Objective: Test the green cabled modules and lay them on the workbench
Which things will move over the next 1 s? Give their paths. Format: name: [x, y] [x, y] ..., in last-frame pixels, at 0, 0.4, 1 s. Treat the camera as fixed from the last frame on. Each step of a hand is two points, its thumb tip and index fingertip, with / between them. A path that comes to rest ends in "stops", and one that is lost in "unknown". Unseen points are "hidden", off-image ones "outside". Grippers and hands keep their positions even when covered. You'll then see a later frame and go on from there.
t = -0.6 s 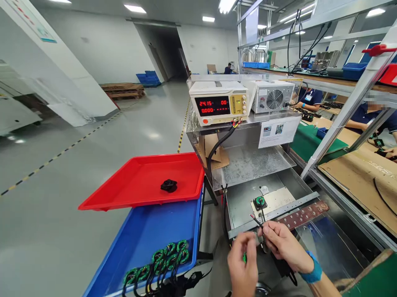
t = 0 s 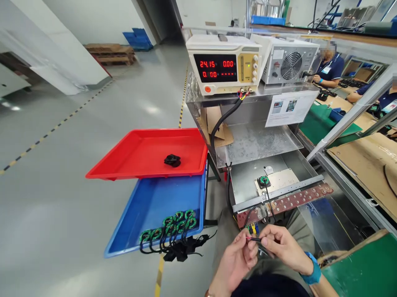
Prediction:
left hand: [245, 236]/[246, 239] [242, 237]/[244, 236] [248, 239]/[250, 229]
right hand: [261, 241]/[260, 244] [255, 235]/[256, 244] [256, 231]/[257, 240]

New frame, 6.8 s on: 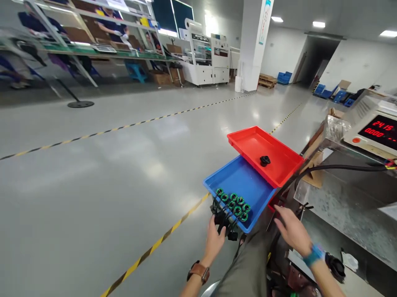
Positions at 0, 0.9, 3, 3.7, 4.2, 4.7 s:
left hand: [224, 226]/[216, 216] [217, 213]/[214, 204] unknown
right hand: [269, 215]/[265, 201] [227, 201]/[219, 186] unknown

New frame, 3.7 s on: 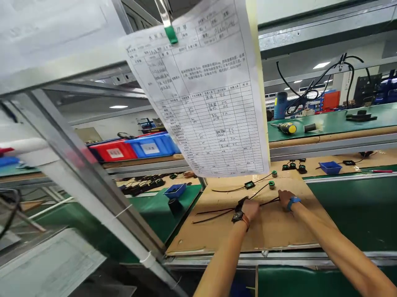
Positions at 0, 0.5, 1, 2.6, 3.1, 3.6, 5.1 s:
bunch of green cabled modules: [256, 209] [252, 218] [252, 194] [252, 191] stops
left hand: [263, 208]/[257, 207] [254, 229]/[249, 208] [250, 198]/[252, 189] unknown

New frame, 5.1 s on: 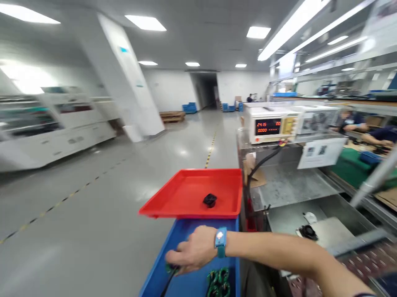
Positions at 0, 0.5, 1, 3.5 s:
bunch of green cabled modules: [169, 279] [362, 288] outside hidden

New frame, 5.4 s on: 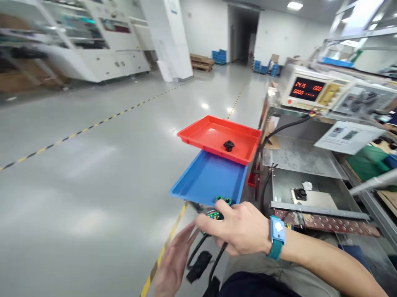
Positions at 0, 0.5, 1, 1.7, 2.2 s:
bunch of green cabled modules: [208, 247] outside outside outside outside
right hand: [219, 236]/[197, 221] outside outside outside outside

